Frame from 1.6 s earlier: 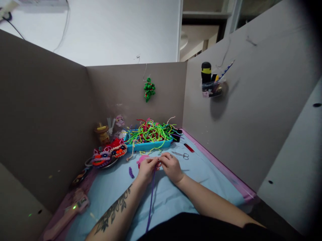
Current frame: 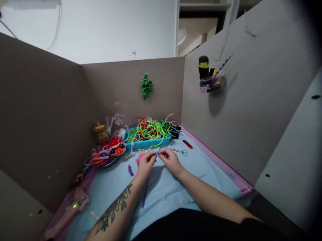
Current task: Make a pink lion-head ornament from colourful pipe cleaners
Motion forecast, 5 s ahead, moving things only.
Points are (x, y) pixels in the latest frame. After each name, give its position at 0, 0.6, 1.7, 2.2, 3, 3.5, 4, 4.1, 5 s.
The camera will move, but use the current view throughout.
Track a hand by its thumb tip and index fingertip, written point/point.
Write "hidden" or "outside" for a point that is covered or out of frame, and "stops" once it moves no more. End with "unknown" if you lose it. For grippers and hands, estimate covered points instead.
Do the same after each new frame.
purple pipe cleaner: (146, 185) (149, 180) (157, 156) (158, 154) (159, 155) stops

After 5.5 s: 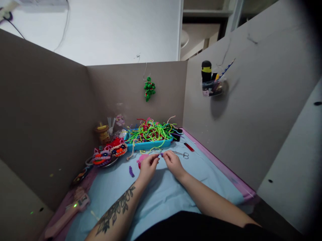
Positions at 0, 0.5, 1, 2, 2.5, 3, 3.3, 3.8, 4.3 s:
right hand: (164, 154)/(163, 158) (162, 157)/(163, 158) (164, 159)/(165, 159) (162, 157)/(159, 160) (164, 154)/(163, 156) (164, 156)/(164, 157) (164, 158)/(165, 158) (161, 160)/(159, 156) (162, 156)/(160, 158)

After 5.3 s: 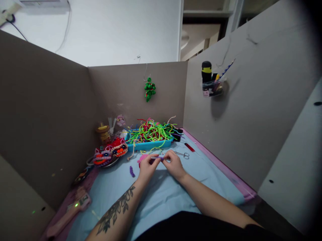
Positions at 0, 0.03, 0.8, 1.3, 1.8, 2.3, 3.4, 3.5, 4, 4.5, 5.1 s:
left hand: (159, 158)/(159, 156) (159, 158)/(159, 156) (157, 157)/(152, 151) (156, 157)/(157, 155) (159, 158)/(158, 157) (158, 157)/(158, 157) (157, 157)/(158, 155) (157, 157)/(159, 155) (157, 157)/(159, 156) (158, 157)/(159, 158) (156, 158)/(156, 156)
right hand: (164, 159)/(165, 160) (164, 159)/(165, 160) (162, 157)/(160, 160) (164, 156)/(163, 157) (164, 158)/(165, 159) (163, 159)/(164, 159) (164, 156)/(162, 157) (164, 156)/(162, 157) (164, 156)/(164, 157) (165, 159)/(165, 160) (162, 159)/(158, 158)

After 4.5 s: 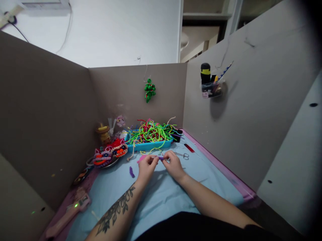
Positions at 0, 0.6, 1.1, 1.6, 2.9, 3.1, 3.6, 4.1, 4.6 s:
left hand: (158, 158)/(158, 159) (155, 158)/(156, 156) (156, 158)/(155, 154) (158, 159)/(155, 154) (156, 157)/(155, 157) (156, 158)/(154, 157) (155, 158)/(154, 154) (154, 158)/(155, 152) (153, 157)/(155, 155)
right hand: (165, 159)/(165, 160) (162, 159)/(158, 158) (162, 159)/(159, 159) (163, 158)/(161, 159) (164, 160)/(161, 156) (161, 160)/(159, 156) (162, 158)/(160, 159) stops

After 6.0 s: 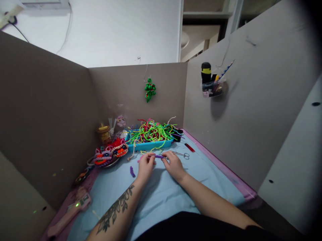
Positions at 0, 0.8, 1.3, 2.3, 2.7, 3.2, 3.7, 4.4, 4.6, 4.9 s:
purple pipe cleaner: (158, 157) (158, 157) (146, 152) (159, 156) (160, 155) (164, 156) (163, 156) (162, 160) stops
purple pipe cleaner coil: (132, 172) (132, 172) (132, 172) (132, 172) (132, 172) hidden hidden (151, 168) stops
thin winding rod: hidden hidden (157, 156) hidden hidden hidden hidden (189, 171) stops
left hand: (154, 156)/(155, 155) (155, 156)/(153, 153) (149, 151)/(149, 150) (159, 158)/(157, 154) (156, 155)/(155, 154) (149, 152)/(148, 153) (134, 168)/(131, 163) (156, 162)/(156, 159) (157, 164)/(155, 159) (157, 165)/(156, 160)

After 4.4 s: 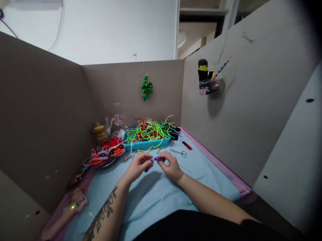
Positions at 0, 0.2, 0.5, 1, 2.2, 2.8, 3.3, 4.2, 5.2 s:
purple pipe cleaner coil: (148, 167) (149, 167) (149, 168) (152, 161) (150, 165) (151, 162) (151, 161) stops
right hand: (159, 161)/(157, 159) (158, 161)/(157, 160) (158, 162)/(156, 161) (155, 162)/(154, 160) (155, 162)/(154, 162) (155, 162)/(154, 163) (155, 162)/(154, 165) (155, 162)/(153, 162) (155, 159)/(157, 166)

